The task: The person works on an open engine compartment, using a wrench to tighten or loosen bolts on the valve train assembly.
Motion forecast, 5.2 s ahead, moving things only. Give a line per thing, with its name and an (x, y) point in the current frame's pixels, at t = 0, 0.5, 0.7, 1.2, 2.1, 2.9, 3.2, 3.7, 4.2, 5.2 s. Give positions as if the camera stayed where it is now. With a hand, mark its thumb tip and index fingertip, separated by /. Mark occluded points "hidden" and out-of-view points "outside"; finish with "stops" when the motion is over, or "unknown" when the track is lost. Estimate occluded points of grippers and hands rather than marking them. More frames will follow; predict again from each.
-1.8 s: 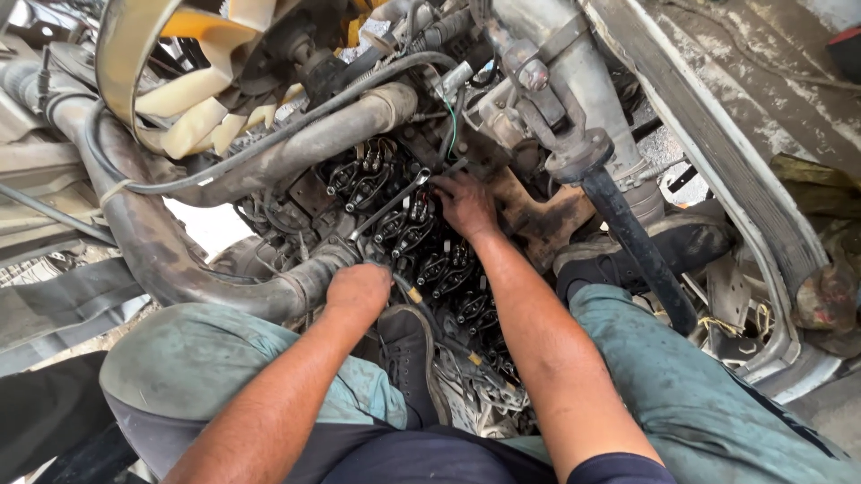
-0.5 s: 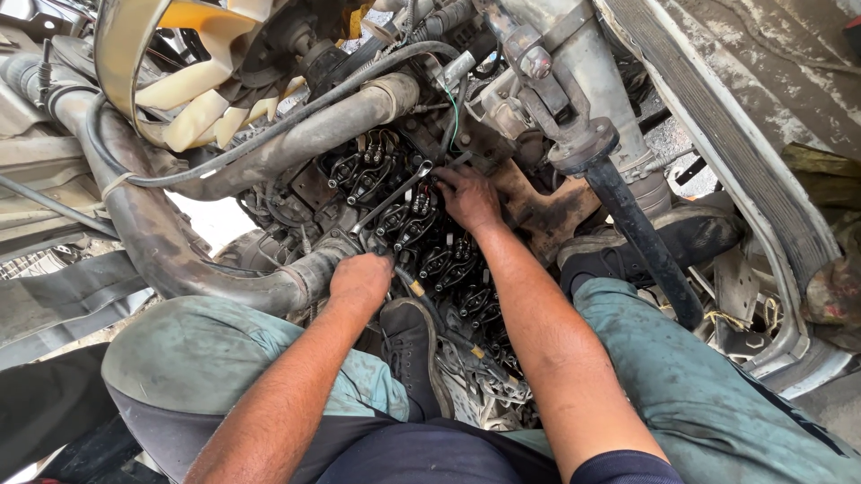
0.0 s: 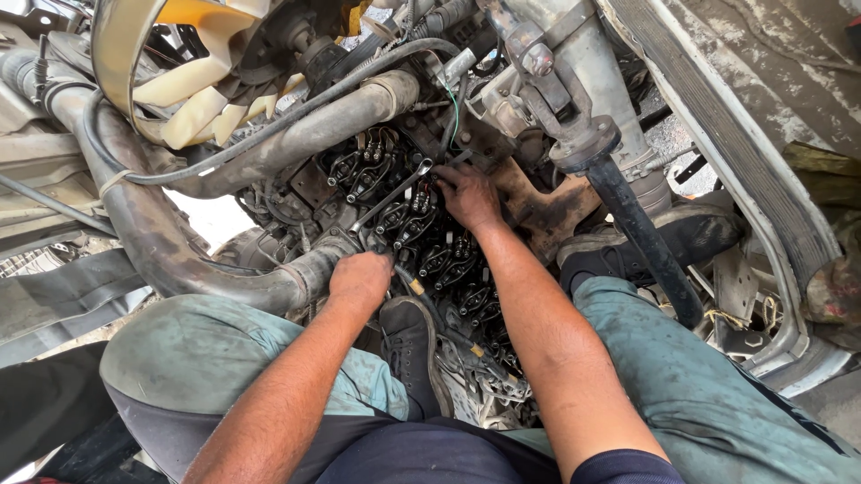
silver ring wrench: (391, 196) (391, 196) (391, 196) (391, 196) (391, 196) (391, 196) (386, 194) (394, 197) (471, 227) (454, 241)
left hand: (386, 272)/(383, 271) (385, 273)/(383, 274) (384, 271)/(383, 272) (387, 266)/(386, 269) (390, 269)/(384, 269) (388, 265)/(384, 265) (386, 255)/(388, 262) (390, 252)/(391, 255) (390, 256)/(394, 258) (380, 249)/(383, 253)
right hand: (439, 185)/(435, 169) (442, 184)/(435, 171) (441, 187)/(434, 172) (416, 260)/(405, 242) (410, 254)/(394, 246) (408, 249)/(399, 231) (419, 177)/(416, 170) (401, 195)/(410, 188) (454, 226)/(457, 252) (426, 240)/(439, 238)

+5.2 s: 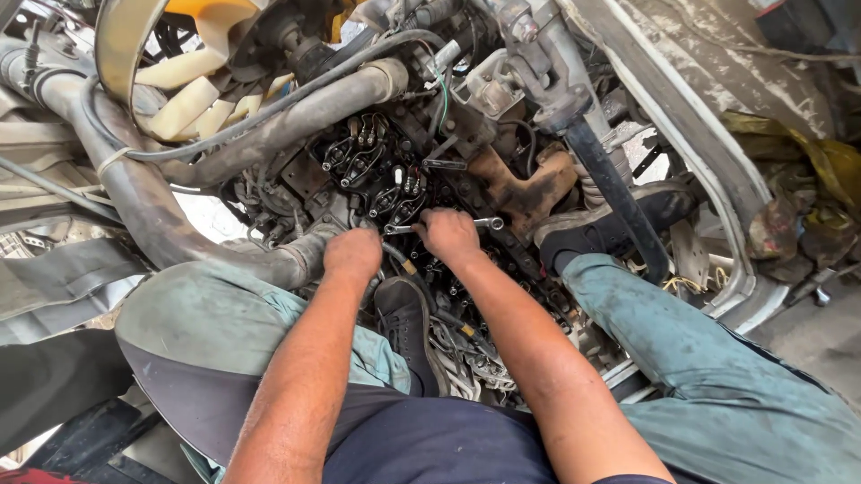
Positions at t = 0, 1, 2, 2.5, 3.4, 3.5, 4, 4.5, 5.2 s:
silver ring wrench: (443, 226) (439, 229) (441, 232) (438, 242) (434, 216) (431, 204) (427, 196) (439, 208) (436, 217)
left hand: (369, 239)/(370, 244) (382, 240)/(378, 245) (385, 237)/(379, 244) (380, 242)/(378, 241) (385, 237)/(379, 238) (384, 235)/(380, 236) (378, 237)/(374, 238) (378, 242)/(373, 241) (482, 195)/(474, 195)
right hand: (415, 228)/(426, 226) (415, 227)/(426, 223) (437, 235)/(453, 228) (441, 243)/(462, 246) (438, 215)/(465, 210) (431, 205)/(459, 193) (428, 205)/(462, 191) (438, 212)/(462, 207) (440, 232)/(468, 213)

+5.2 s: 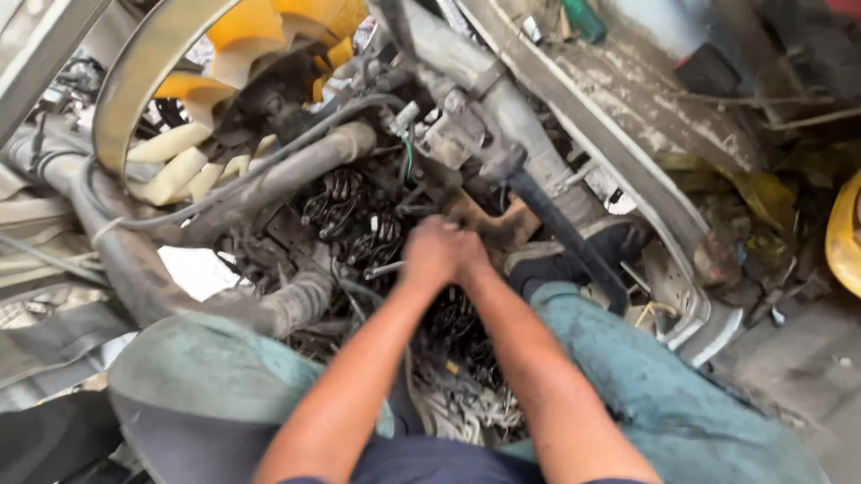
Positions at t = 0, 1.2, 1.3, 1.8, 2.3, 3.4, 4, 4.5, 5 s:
silver ring wrench: (420, 261) (432, 275) (422, 272) (388, 246) (403, 245) (433, 240) (308, 217) (293, 205) (308, 205)
metal feeler gauge: (416, 210) (416, 210) (416, 210) (416, 210) (416, 210) hidden hidden (397, 209) (402, 198)
left hand: (460, 239)/(453, 239) (477, 267)/(476, 265) (425, 252)/(431, 241) (353, 270)/(337, 269) (374, 257)/(364, 245) (452, 239)/(460, 224) (310, 220)/(321, 207) (296, 195)/(312, 201) (313, 197)/(324, 205)
right hand: (424, 275)/(450, 253) (438, 289)/(445, 267) (430, 280)/(440, 262) (391, 247)/(412, 232) (401, 251)/(417, 238) (428, 258)/(446, 249) (353, 242)/(353, 242) (393, 222)/(387, 203) (393, 217)/(387, 204)

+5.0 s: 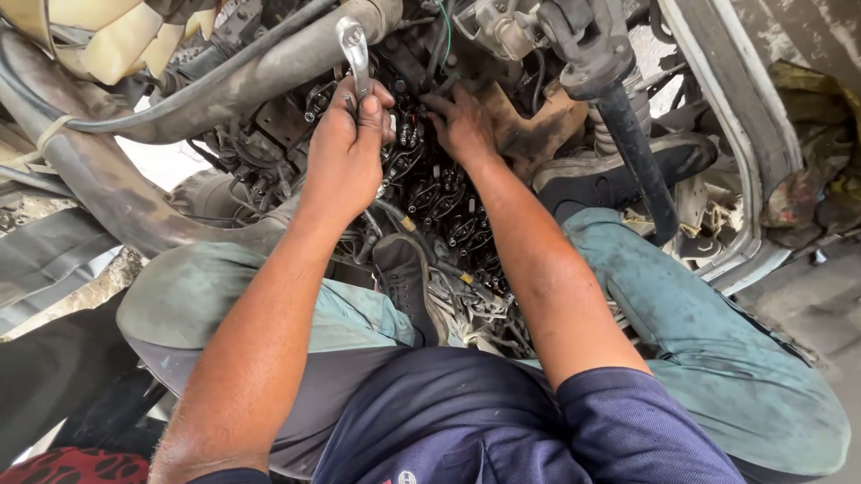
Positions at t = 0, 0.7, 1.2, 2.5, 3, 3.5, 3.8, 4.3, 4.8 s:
silver ring wrench: (366, 105) (380, 107) (380, 114) (387, 139) (393, 131) (386, 133) (389, 134) (385, 142) (408, 228)
metal feeler gauge: (441, 91) (453, 88) (450, 89) (459, 89) (466, 94) (466, 86) (480, 76) (505, 107) (483, 204)
left hand: (375, 95)/(385, 107) (391, 96)/(399, 109) (393, 98)/(399, 111) (404, 140)/(401, 128) (421, 126)/(404, 138) (407, 126)/(404, 130) (412, 126)/(415, 127) (405, 136)/(398, 133) (435, 234)/(421, 228)
right hand: (430, 117)/(425, 98) (429, 114)/(428, 99) (428, 117)/(423, 102) (433, 120)/(431, 101) (428, 117)/(434, 100) (430, 112)/(433, 98) (443, 96)/(448, 85) (487, 110)/(499, 94) (459, 204)/(441, 205)

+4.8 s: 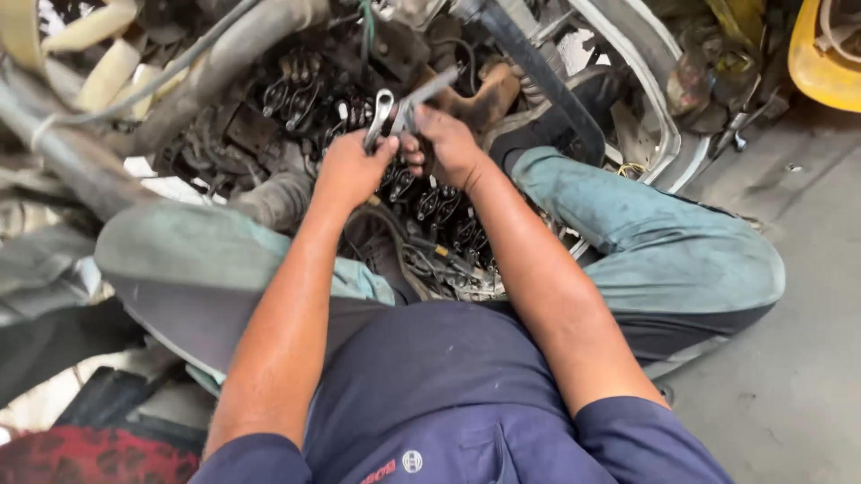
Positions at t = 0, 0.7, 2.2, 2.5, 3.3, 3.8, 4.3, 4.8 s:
silver ring wrench: (371, 142) (367, 119) (378, 162) stops
metal feeler gauge: (426, 91) (405, 85) (402, 96) (398, 87) (399, 81) (400, 77) (398, 82) (400, 71)
left hand: (395, 141)/(384, 145) (385, 109)/(377, 120) (389, 151)/(395, 143) stops
right hand: (414, 114)/(399, 124) (404, 96)/(405, 66) (400, 112)/(387, 97) (405, 106)/(387, 97) (406, 105)/(389, 103) (402, 113)/(398, 107) stops

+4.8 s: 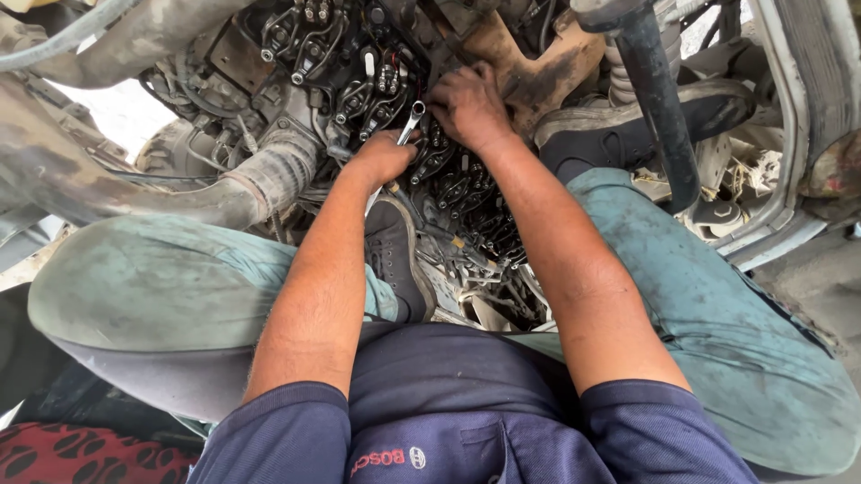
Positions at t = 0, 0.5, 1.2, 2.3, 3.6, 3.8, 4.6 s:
silver ring wrench: (393, 157) (386, 119) (381, 145) (382, 168) stops
metal feeler gauge: (445, 59) (451, 112) stops
left hand: (410, 152)/(415, 137) (396, 100)/(406, 94) (400, 151)/(368, 148) (386, 174)/(390, 178) (390, 175)/(384, 167) (388, 175)/(384, 167) (385, 174)/(377, 168)
right hand: (434, 113)/(430, 102) (408, 170)/(411, 141) (430, 210)/(438, 204) (415, 211)/(422, 207) (405, 204)/(411, 205) (416, 204)/(423, 198) (420, 201)/(426, 201)

